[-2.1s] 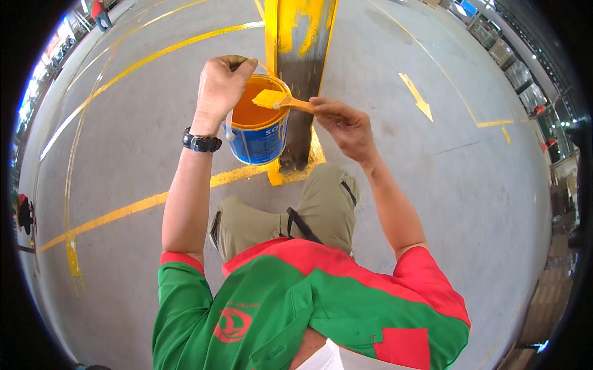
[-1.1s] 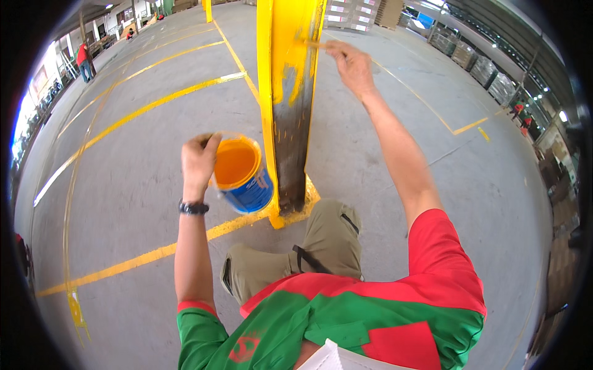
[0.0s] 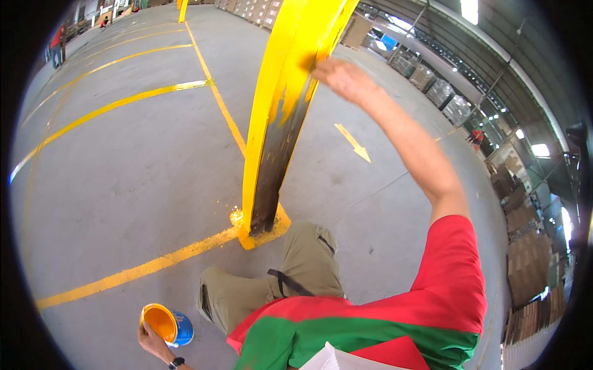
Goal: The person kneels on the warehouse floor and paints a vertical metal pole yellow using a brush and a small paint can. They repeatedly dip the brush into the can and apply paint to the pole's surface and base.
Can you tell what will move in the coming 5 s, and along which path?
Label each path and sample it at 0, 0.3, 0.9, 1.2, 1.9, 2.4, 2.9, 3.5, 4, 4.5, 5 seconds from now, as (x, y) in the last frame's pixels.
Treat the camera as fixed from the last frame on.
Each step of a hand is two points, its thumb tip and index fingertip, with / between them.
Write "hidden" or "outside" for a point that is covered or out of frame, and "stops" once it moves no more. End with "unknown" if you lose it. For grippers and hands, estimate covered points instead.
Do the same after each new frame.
paintbrush with wooden handle: (315, 63) (334, 18) (327, 41) (323, 52) (324, 49) (333, 35) (299, 108) (289, 133) (300, 101) (320, 74) (335, 56)
left hand: (143, 321)/(142, 322) (148, 327)/(147, 326) (154, 330)/(155, 328) (156, 334)/(157, 331) (157, 336)/(156, 335) (154, 335)/(156, 333) (155, 334)/(156, 335) (152, 333)/(153, 332) (156, 339)/(158, 339) (157, 339)/(159, 340) (158, 336)/(153, 337)
right hand: (330, 75)/(316, 69) (346, 40)/(335, 29) (341, 54)/(329, 51) (336, 68)/(322, 60) (338, 66)/(327, 57) (342, 46)/(341, 38) (307, 100)/(305, 95) (293, 139)/(291, 133) (294, 120)/(293, 109) (318, 86)/(318, 77) (336, 73)/(334, 64)

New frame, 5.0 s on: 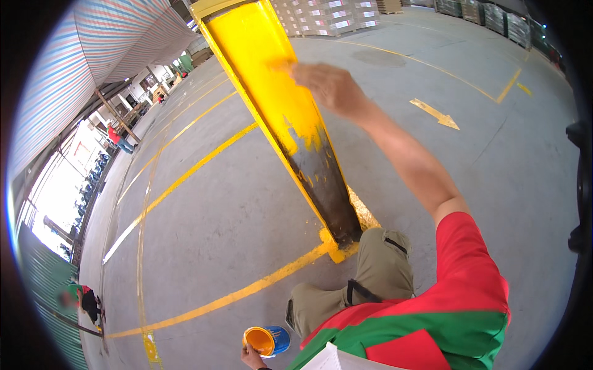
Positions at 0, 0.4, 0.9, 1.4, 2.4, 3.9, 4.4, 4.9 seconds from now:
blue can of yellow paint: (266, 341) (266, 341) (266, 342) (265, 342) (265, 343) (286, 256) (317, 261) (310, 257)
paintbrush with wooden handle: (290, 68) (280, 71) (298, 136) (306, 136) (304, 160) (287, 248) (324, 247) (316, 250)
left hand: (249, 342)/(247, 343) (249, 340)/(248, 341) (247, 345)/(248, 349) (245, 348)/(247, 350) (246, 348)/(246, 349) (264, 243)/(265, 244) (308, 237)/(308, 237) (300, 235)/(300, 235)
right hand: (304, 82)/(295, 76) (297, 85)/(286, 80) (320, 155)/(311, 152) (324, 145)/(314, 140) (320, 176)/(313, 172) (288, 244)/(283, 240) (325, 249)/(321, 247) (320, 245)/(317, 243)

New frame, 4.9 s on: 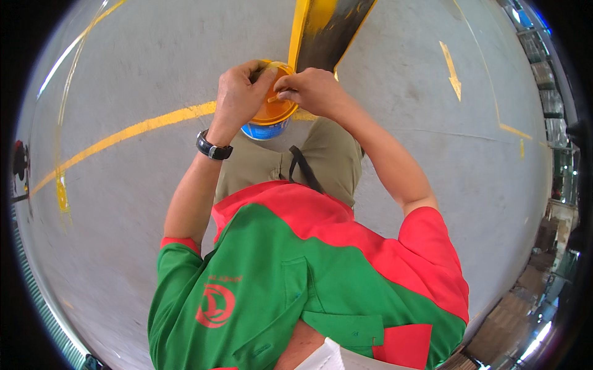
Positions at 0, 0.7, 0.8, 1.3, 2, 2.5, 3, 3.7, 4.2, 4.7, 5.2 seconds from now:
blue can of yellow paint: (268, 105) (299, 43) (299, 44) (283, 51) (168, 140) (172, 193) (169, 174) stops
paintbrush with wooden handle: (276, 98) (337, 24) (337, 23) (367, 2) (339, 18) (326, 33) outside outside (346, 1) (320, 50) (340, 7)
left hand: (273, 70)/(269, 69) outside outside outside (145, 126)/(149, 130) (142, 187)/(146, 188) (142, 175)/(147, 176) (148, 172)/(152, 174) stops
right hand: (285, 95)/(281, 90) (378, 44)/(363, 45) (378, 42)/(363, 44) (382, 15)/(385, 3) (349, 23)/(338, 14) (337, 47)/(329, 35) outside (368, 19)/(366, 4) (363, 13)/(357, 4) (330, 62)/(331, 56) (360, 22)/(356, 21)

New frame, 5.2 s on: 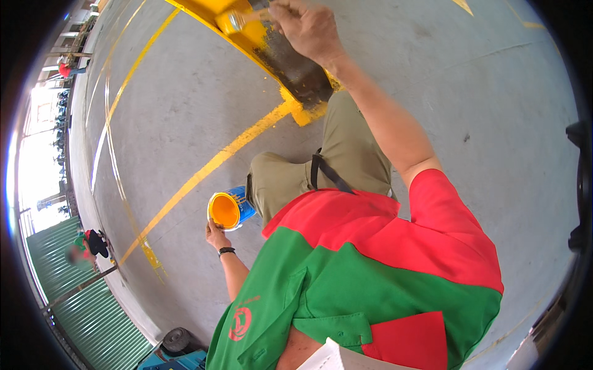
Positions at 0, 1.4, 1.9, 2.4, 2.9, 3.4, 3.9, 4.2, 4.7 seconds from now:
blue can of yellow paint: (231, 209) (230, 208) (230, 208) (230, 207) (229, 207) (226, 205) (189, 187) (162, 144) (182, 102)
paintbrush with wooden handle: (248, 18) (298, 79) (282, 57) outside outside outside (248, 5) (152, 57) (206, 80)
left hand: (209, 218)/(213, 219) (209, 218)/(212, 218) (210, 218)/(214, 219) (210, 215)/(213, 213) (210, 213)/(213, 211) (209, 212)/(213, 210) (177, 184)/(184, 183) (146, 136)/(155, 134) (162, 72)/(173, 71)
right hand: (275, 16)/(276, 15) (298, 73)/(301, 73) (295, 54)/(284, 50) outside outside (278, 2)/(272, 2) (265, 5)/(260, 3) (155, 43)/(152, 30) (205, 82)/(208, 78)

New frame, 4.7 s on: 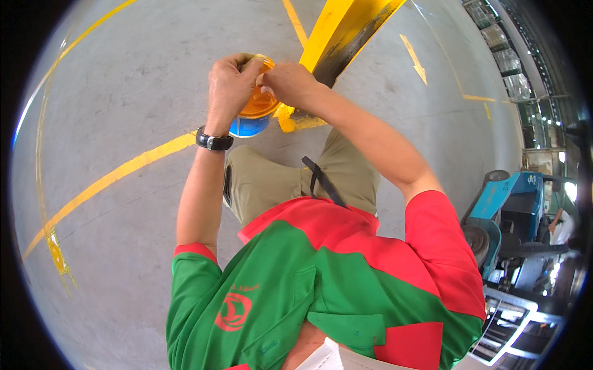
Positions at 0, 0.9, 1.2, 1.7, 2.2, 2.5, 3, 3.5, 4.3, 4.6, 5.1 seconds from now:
blue can of yellow paint: (253, 102) (284, 114) (284, 123) (267, 128) (174, 176) (164, 208) (168, 223) stops
paintbrush with wooden handle: (264, 88) (317, 92) (320, 96) (397, 64) (386, 63) (370, 82) (354, 112) (389, 108) (336, 135) (389, 106) (353, 115)
left hand: (258, 60)/(255, 62) (301, 63)/(294, 60) (301, 68)/(295, 66) (258, 85)/(255, 82) (160, 164)/(162, 160) (147, 198)/(148, 194) (151, 224)/(154, 222) stops
right hand: (265, 90)/(265, 87) (358, 99)/(346, 104) (361, 110)/(344, 114) (402, 70)/(404, 64) (382, 89)/(380, 80) (379, 94)/(375, 86) (356, 127)/(351, 118) (379, 137)/(375, 128) (337, 142)/(335, 134) (371, 124)/(372, 119) (348, 132)/(349, 133)

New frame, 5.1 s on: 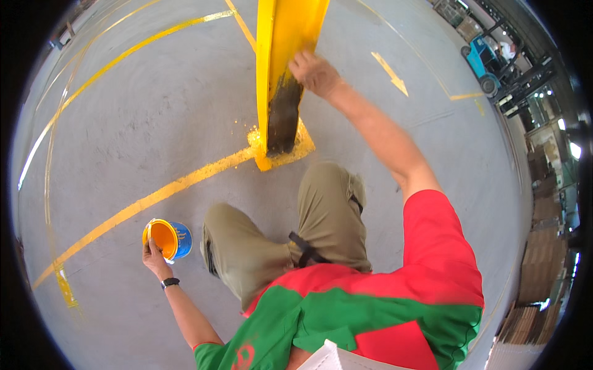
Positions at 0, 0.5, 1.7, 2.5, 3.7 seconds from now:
blue can of yellow paint: (168, 240) (180, 228) (211, 210) (229, 210) (244, 175)
paintbrush with wooden handle: (296, 60) (298, 82) hidden hidden (284, 117)
left hand: (150, 237)/(154, 238) (159, 219)/(163, 219) (181, 205)/(184, 208) (210, 207)/(214, 213) (226, 162)/(227, 165)
right hand: (300, 77)/(301, 76) (306, 78)/(301, 76) outside (335, 7)/(334, 0) (295, 116)/(291, 112)

